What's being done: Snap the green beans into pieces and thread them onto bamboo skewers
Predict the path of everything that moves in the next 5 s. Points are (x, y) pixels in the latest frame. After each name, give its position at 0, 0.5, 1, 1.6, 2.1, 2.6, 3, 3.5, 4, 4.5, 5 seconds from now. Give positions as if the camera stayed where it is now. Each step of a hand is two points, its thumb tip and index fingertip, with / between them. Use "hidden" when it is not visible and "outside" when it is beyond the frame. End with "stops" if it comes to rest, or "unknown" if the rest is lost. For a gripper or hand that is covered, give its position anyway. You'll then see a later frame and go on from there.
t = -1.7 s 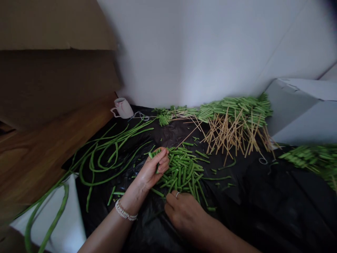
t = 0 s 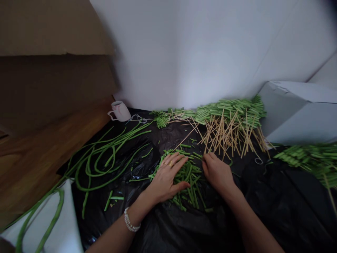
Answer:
long green bean: hidden hidden hidden (118, 138) (121, 140) (113, 138) (171, 141) (207, 154) (227, 160) (208, 190) (189, 200)
left hand: (190, 186)/(190, 158) (155, 148)/(154, 142) (144, 151)/(144, 151) (114, 143)/(113, 143) (124, 144)/(123, 147) (116, 137)/(114, 139) (170, 146)/(173, 149) (186, 159)/(191, 171) (187, 167)/(193, 165) (179, 159)/(183, 161) (182, 155)/(186, 151)
right hand: (204, 161)/(204, 162) (201, 163)/(201, 162) (200, 165)/(200, 166) (199, 165)/(199, 167) (199, 164)/(199, 167) (199, 165)/(199, 167) (194, 160)/(190, 159) (196, 159)/(193, 161) (194, 162)/(192, 164) (187, 171)/(183, 159) (184, 175)/(179, 160)

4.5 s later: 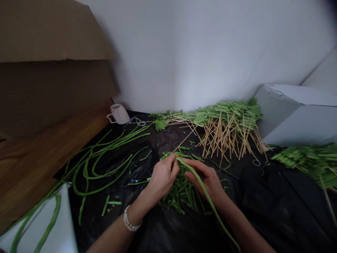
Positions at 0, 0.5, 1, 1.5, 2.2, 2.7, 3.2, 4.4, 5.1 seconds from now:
long green bean: (206, 193) (188, 204) (181, 204) (236, 168) (213, 157) (204, 156) (205, 160) (196, 169) (195, 179)
left hand: (177, 161)/(181, 163) (181, 158)/(184, 154) (174, 152)/(184, 155) (186, 165)/(188, 168) (192, 173)/(184, 178) (191, 175)/(187, 185) (192, 175)/(191, 179) (183, 179)/(183, 187) (182, 181)/(177, 186)
right hand: (186, 174)/(181, 161) (182, 177)/(177, 162) (180, 179)/(174, 166) (195, 164)/(190, 165) (192, 164)/(186, 166) (193, 163)/(191, 168) (194, 164)/(195, 170) (184, 173)/(187, 189) (184, 181)/(186, 198)

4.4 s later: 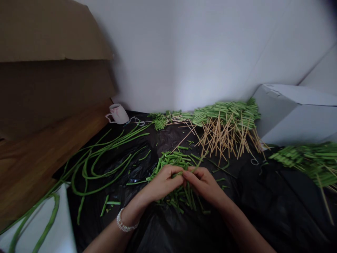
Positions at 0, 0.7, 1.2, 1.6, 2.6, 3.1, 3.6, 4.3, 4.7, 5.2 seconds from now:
long green bean: (195, 169) (193, 178) hidden hidden hidden hidden hidden hidden hidden hidden
long curved green bean: hidden hidden hidden hidden (119, 110) (95, 104) outside (208, 167) (199, 160) (248, 161)
left hand: (182, 179)/(182, 187) (180, 181)/(175, 185) (180, 163)/(184, 155) (164, 149)/(166, 147) (119, 111)/(119, 111) unknown
right hand: (182, 172)/(186, 188) (182, 181)/(185, 197) (228, 149)/(215, 154) (220, 148)/(208, 156) (213, 150)/(205, 158) (210, 151)/(204, 159) (210, 152)/(203, 158) (213, 151)/(206, 146) (202, 162)/(197, 160) (226, 144)/(212, 145)

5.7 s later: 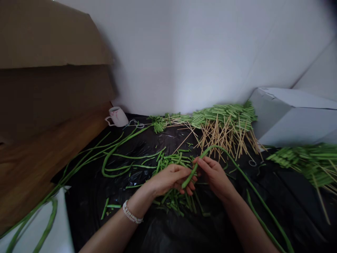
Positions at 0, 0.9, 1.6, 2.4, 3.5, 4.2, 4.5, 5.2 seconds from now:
long curved green bean: (247, 179) (254, 187) (255, 191) (256, 193) (259, 197) (258, 198) (260, 198) (263, 202)
bunch of snapped green bean pieces: hidden (180, 170) (177, 170) (173, 169) (171, 171) (170, 166) (173, 168) (175, 171)
left hand: (192, 171)/(197, 182) (184, 158)/(185, 166) (191, 173)/(187, 180) (184, 163)/(180, 169) (174, 153)/(182, 164) (179, 161)/(178, 170) (185, 167)/(179, 177) (190, 174)/(184, 181)
right hand: (197, 160)/(193, 163) (195, 166)/(196, 166) (189, 170)/(193, 177) (197, 165)/(196, 165) (191, 166)/(192, 169) (183, 173)/(183, 176) (198, 160)/(196, 167) (191, 164)/(191, 170)

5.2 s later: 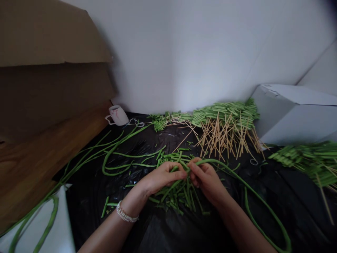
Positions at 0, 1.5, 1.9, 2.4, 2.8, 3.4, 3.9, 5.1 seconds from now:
long curved green bean: (263, 202) (260, 203) (260, 200) (258, 201) (261, 195) (252, 195) (252, 190) (255, 189)
bunch of snapped green bean pieces: (174, 169) (166, 168) (171, 166) (173, 168) (171, 166) (174, 172) (175, 174) (171, 167)
left hand: (189, 173)/(183, 180) (173, 153)/(173, 161) (186, 167)/(186, 168) (186, 171)/(182, 172) (177, 158)/(176, 162) (189, 176)/(183, 181) (189, 183)/(185, 183) (177, 156)/(176, 163)
right hand: (191, 163)/(191, 168) (181, 173)/(185, 177) (197, 160)/(197, 161) (195, 162)/(196, 165) (181, 173)/(184, 175) (188, 169)/(189, 170) (196, 162)/(198, 167) (184, 169)/(186, 169)

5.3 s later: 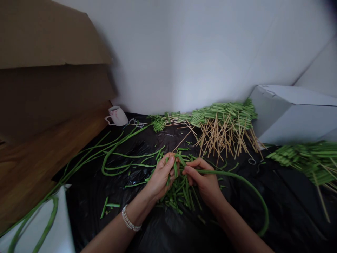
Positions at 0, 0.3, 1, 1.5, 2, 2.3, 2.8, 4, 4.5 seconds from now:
long curved green bean: (252, 186) (247, 187) (246, 188) (245, 185) (231, 171) (231, 173) (226, 173) (222, 164) (218, 164)
bunch of snapped green bean pieces: (172, 167) (170, 169) (171, 167) (173, 168) (174, 172) (170, 169) (167, 173) (165, 169) (172, 168)
left hand: (176, 156)/(177, 163) (175, 157)/(181, 155) (179, 158)/(182, 162) (185, 165)/(184, 171) (190, 177)/(187, 181) (180, 160)/(178, 167) (172, 154)/(183, 159) (178, 158)/(180, 165) (186, 168)/(182, 175)
right hand: (184, 167)/(187, 168) (186, 166)/(189, 169) (184, 167)/(187, 171) (186, 168)/(188, 171) (194, 161)/(195, 165) (193, 162)/(195, 167) (186, 167)/(187, 170) (198, 159)/(195, 167) (197, 160)/(197, 164)

